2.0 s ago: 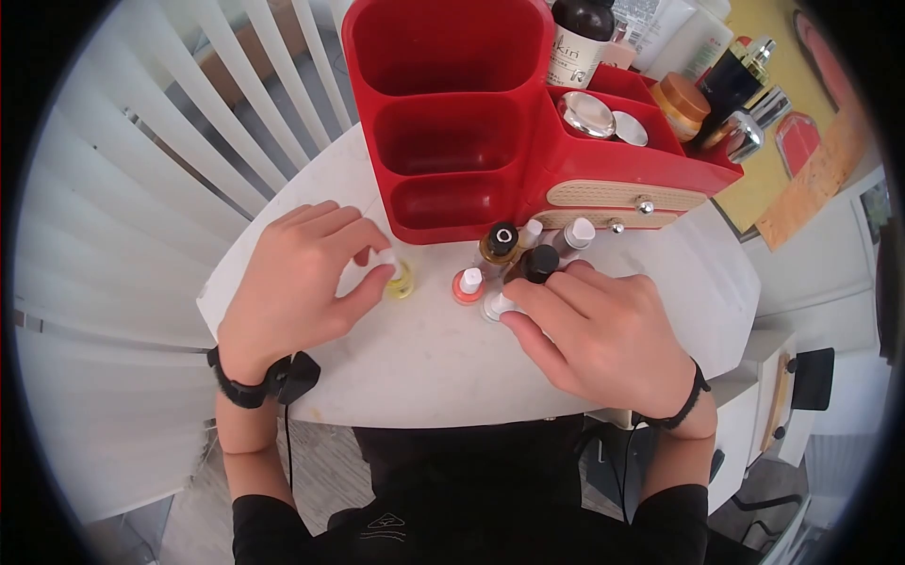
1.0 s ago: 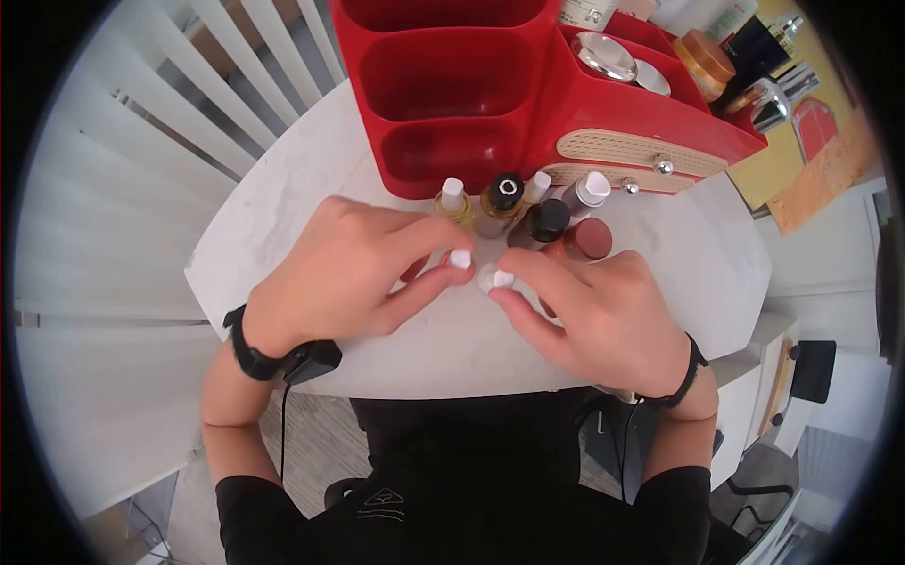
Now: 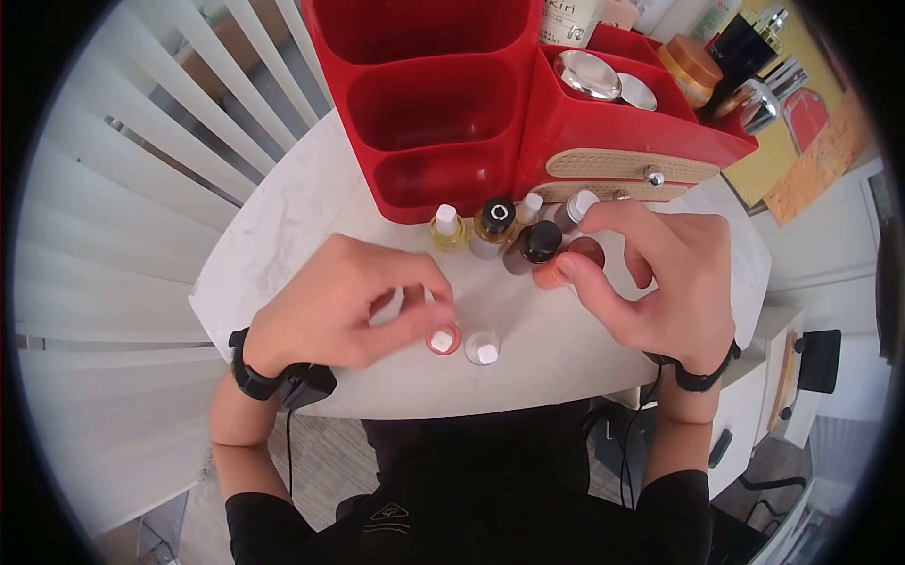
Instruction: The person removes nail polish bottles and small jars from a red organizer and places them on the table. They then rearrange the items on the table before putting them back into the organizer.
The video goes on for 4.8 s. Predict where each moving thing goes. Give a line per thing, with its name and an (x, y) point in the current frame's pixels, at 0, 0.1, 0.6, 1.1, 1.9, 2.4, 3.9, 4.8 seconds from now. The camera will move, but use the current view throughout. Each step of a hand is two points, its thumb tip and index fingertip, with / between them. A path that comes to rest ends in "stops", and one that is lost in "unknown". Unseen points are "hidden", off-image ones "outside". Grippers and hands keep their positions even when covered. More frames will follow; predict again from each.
yellow nail polish bottle with white cap: (447, 227) (447, 227) (440, 237) (422, 280) hidden hidden (420, 308) (419, 304)
clear nail polish bottle with white cap: (527, 210) (527, 210) (527, 210) (527, 210) (527, 210) (527, 210) (548, 240) (548, 236)
orange tube with red-brown cap: (571, 263) (571, 263) (565, 295) (543, 343) stops
dark brown bottle with black cap: (533, 247) (533, 247) (533, 247) (533, 247) (486, 292) (478, 301) stops
white bottle with white cap: (574, 210) (574, 210) (574, 210) (574, 210) (574, 210) (571, 219) (541, 296) (541, 296)
amber bottle with white-ringed black cap: (492, 226) (492, 226) (492, 226) (492, 226) (492, 226) (492, 226) (446, 263) (444, 268)
left hand: (428, 314)/(443, 299) (419, 266)/(436, 241) (429, 248)/(441, 228) (404, 292)/(418, 280) (443, 253)/(482, 180) (487, 251)/(514, 165) (436, 275)/(453, 232) (393, 315)/(405, 296)
right hand: (577, 265)/(591, 241) (577, 264)/(590, 240) (570, 300)/(576, 281) (557, 301)/(561, 253) (502, 313)/(483, 272) (574, 233)/(579, 191) (567, 239)/(556, 216) (563, 252)/(552, 231)

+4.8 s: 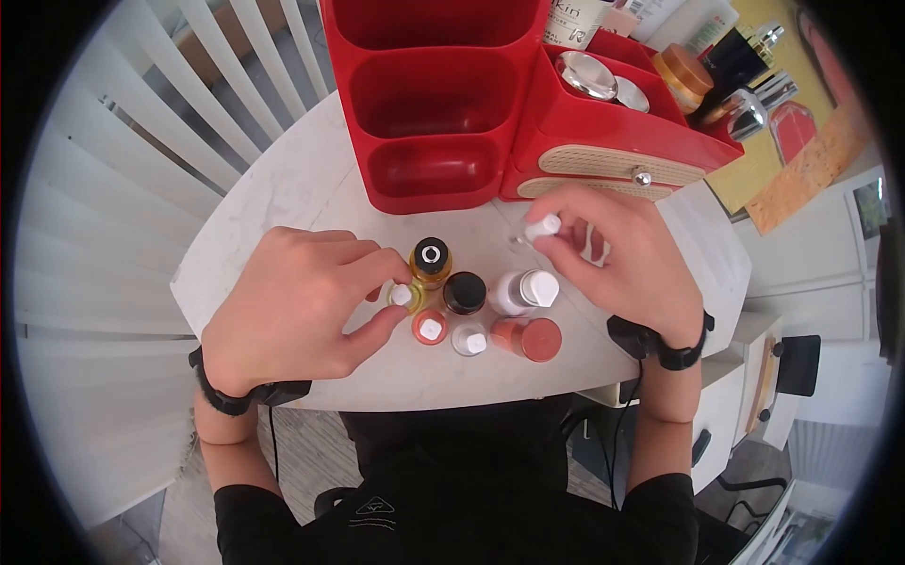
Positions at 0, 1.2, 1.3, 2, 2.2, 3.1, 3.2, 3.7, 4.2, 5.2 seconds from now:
yellow nail polish bottle with white cap: (404, 295) (437, 219) stops
coral nail polish bottle with white cap: (430, 328) (430, 328) (430, 328) (430, 328) (430, 328) (430, 328) (430, 328) (430, 328) (430, 328) (445, 300)
pearly white nail polish bottle: (471, 339) (471, 339) (471, 339) (471, 339) (471, 339) (471, 339) (471, 339) (471, 339) (472, 339) (514, 240)
clear nail polish bottle with white cap: (534, 232) (510, 202) stops
orange tube with red-brown cap: (529, 338) (529, 338) (529, 338) (529, 338) (529, 338) (549, 266) (555, 234) (551, 202) stops
dark brown bottle with black cap: (462, 294) (462, 294) (462, 294) (462, 294) (462, 294) (462, 294) (462, 294) (446, 275) (423, 242) (413, 245)
white bottle with white cap: (525, 292) (521, 293) (520, 294) (485, 229) (477, 217) stops
amber bottle with white-ringed black cap: (430, 261) (430, 261) (430, 261) (433, 257) (426, 254) (389, 191) stops
left hand: (376, 307)/(390, 288) (408, 228)/(443, 194) (399, 229)/(438, 191) (408, 288)/(436, 234) (399, 276)/(420, 235) (404, 263)/(413, 207) (428, 297)/(446, 244) (429, 296)/(451, 257) (408, 256)/(428, 213) (417, 313)/(438, 298)
right hand: (548, 249)/(538, 227) (561, 303)/(526, 274) (553, 306)/(519, 276) (503, 255)/(489, 206) (496, 235)/(491, 188) (561, 283)/(562, 255) (566, 256)/(562, 224) (552, 247)/(560, 208) (491, 349)/(473, 329) (533, 251)/(536, 223)

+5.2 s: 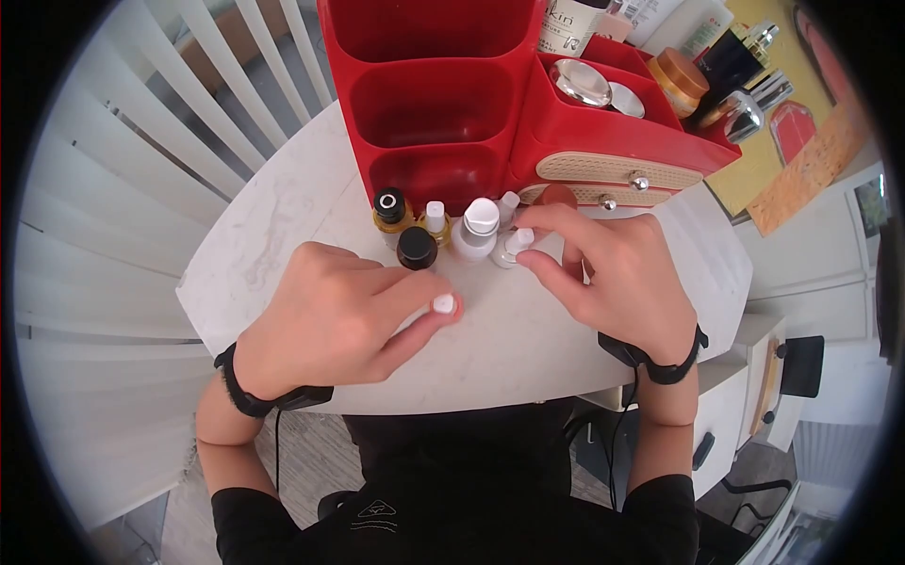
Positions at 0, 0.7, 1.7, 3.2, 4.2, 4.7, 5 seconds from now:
coral nail polish bottle with white cap: (447, 305) (511, 358) stops
pearly white nail polish bottle: (513, 246) (518, 259) (478, 363) stops
dark brown bottle with black cap: (416, 250) (416, 250) (410, 287) (435, 372) stops
white bottle with white cap: (475, 229) (475, 229) (475, 229) (475, 229) (473, 317) (459, 323) (459, 323)
amber bottle with white-ringed black cap: (392, 215) (392, 215) (392, 215) (393, 219) (391, 361) stops
left hand: (420, 318)/(440, 303) (401, 276)/(432, 230) (394, 305)/(409, 267) (385, 235)/(394, 194) (374, 394)/(390, 341) (408, 230)/(422, 190) (428, 233)/(437, 208)
right hand: (533, 256)/(535, 229) (539, 268)/(529, 243) (498, 328)/(483, 294) (516, 341)/(504, 288) (496, 337)/(479, 306) (492, 348)/(462, 307) (508, 309)/(470, 256)

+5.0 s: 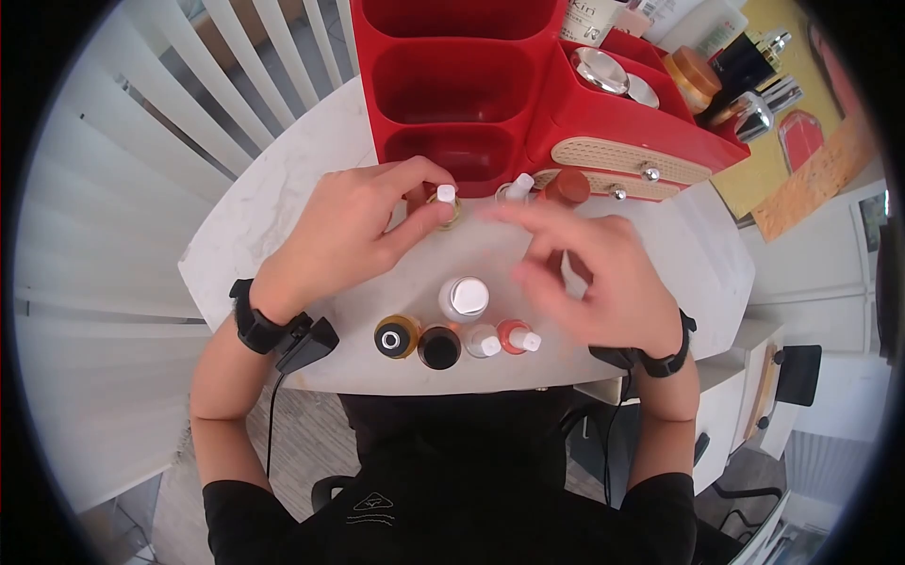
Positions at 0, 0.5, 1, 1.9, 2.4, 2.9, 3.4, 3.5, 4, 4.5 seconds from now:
yellow nail polish bottle with white cap: (445, 203) (419, 285) (420, 300) stops
clear nail polish bottle with white cap: (515, 191) (512, 201) (503, 260) (502, 302) stops
orange tube with red-brown cap: (563, 192) (563, 192) (563, 192) (558, 206) (555, 289) (551, 306) (544, 245) (531, 220) (523, 200) (529, 195)
white bottle with white cap: (464, 298) (464, 298) (464, 298) (464, 298) (464, 298) (464, 298) (465, 301) (465, 301) (461, 243) (465, 200)
left hand: (436, 212)/(446, 188) (395, 282)/(418, 267) (397, 309)/(420, 289) (417, 278)/(413, 288) (409, 274)/(414, 282) (434, 318)/(451, 267) (438, 325)/(470, 289) (439, 322)/(467, 289) (438, 257)/(458, 224) (445, 203)/(460, 170)
right hand: (514, 290)/(478, 234) (523, 221)/(511, 167) (520, 261)/(522, 240) (542, 217)/(564, 184) (551, 304)/(566, 284) (549, 345)/(561, 295) (553, 272)/(547, 225) (543, 243)/(540, 199) (527, 210)/(536, 176) (537, 216)/(538, 181)

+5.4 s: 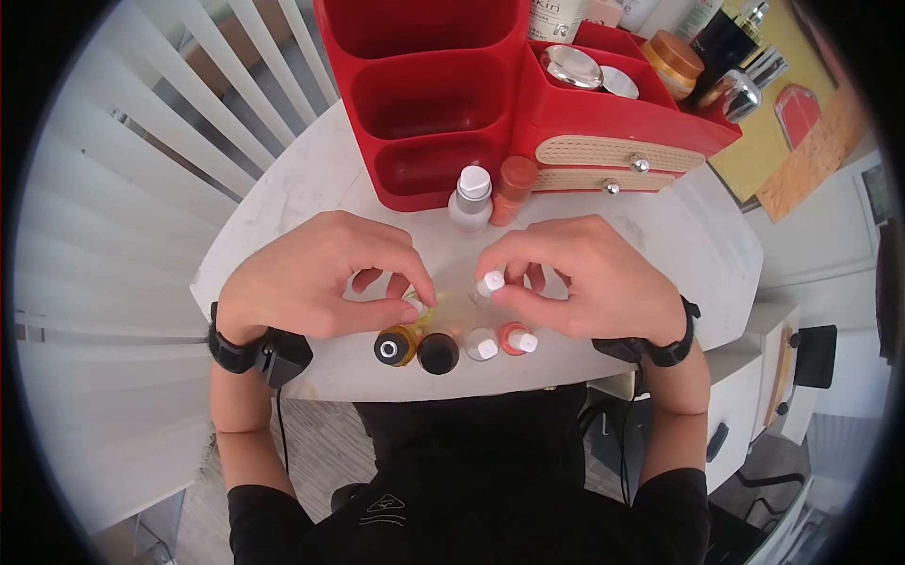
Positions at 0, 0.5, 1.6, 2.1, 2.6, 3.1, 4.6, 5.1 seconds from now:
yellow nail polish bottle with white cap: (417, 307) (422, 302) (432, 211) stops
coral nail polish bottle with white cap: (516, 339) (516, 339) (505, 300) (470, 244) stops
pearly white nail polish bottle: (482, 345) (482, 345) (482, 345) (482, 345) (488, 345) (452, 272) (429, 247) (429, 247)
clear nail polish bottle with white cap: (489, 284) (497, 231) (501, 235) (501, 235) (501, 235) (501, 235) (514, 240) (516, 239)
dark brown bottle with black cap: (438, 352) (438, 352) (438, 352) (438, 352) (438, 352) (438, 352) (385, 254) (386, 247)
amber bottle with white-ringed black cap: (396, 346) (396, 346) (396, 346) (396, 346) (389, 249) (395, 201) stops
left hand: (398, 320)/(421, 305) (404, 306)/(423, 297) (389, 239)/(400, 208) (375, 377)/(411, 316) (369, 269)/(384, 237) (383, 214)/(391, 174) (377, 269)/(379, 225) (318, 167)/(337, 169)
right hand: (511, 296)/(497, 276) (517, 238)/(509, 220) (520, 310)/(523, 302) (486, 256)/(484, 234) (500, 358)/(493, 338) (463, 280)/(466, 263) (534, 232)/(537, 223) (520, 247)/(528, 222)

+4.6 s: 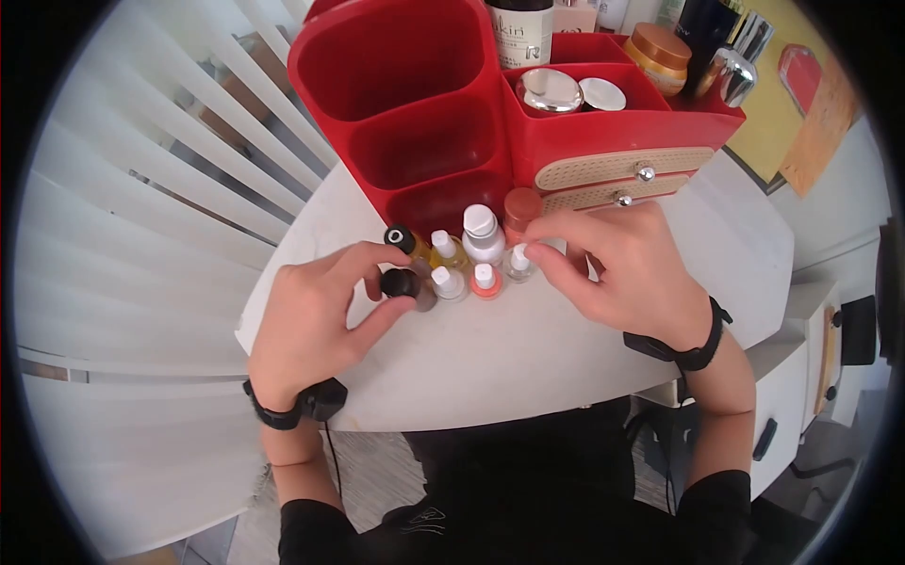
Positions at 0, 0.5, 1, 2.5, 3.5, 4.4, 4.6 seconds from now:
clear nail polish bottle with white cap: (519, 263) (523, 261) (519, 267) (495, 333) (469, 362) stops
left hand: (400, 302)/(396, 262) (335, 216)/(354, 214) (339, 226)/(380, 185) (357, 208)/(389, 207) stops
right hand: (540, 252)/(541, 243) (531, 268)/(533, 243) (521, 276)/(527, 249) (510, 345)/(502, 332) (476, 377)/(469, 357) (533, 243)/(520, 193) (526, 239)/(505, 176)

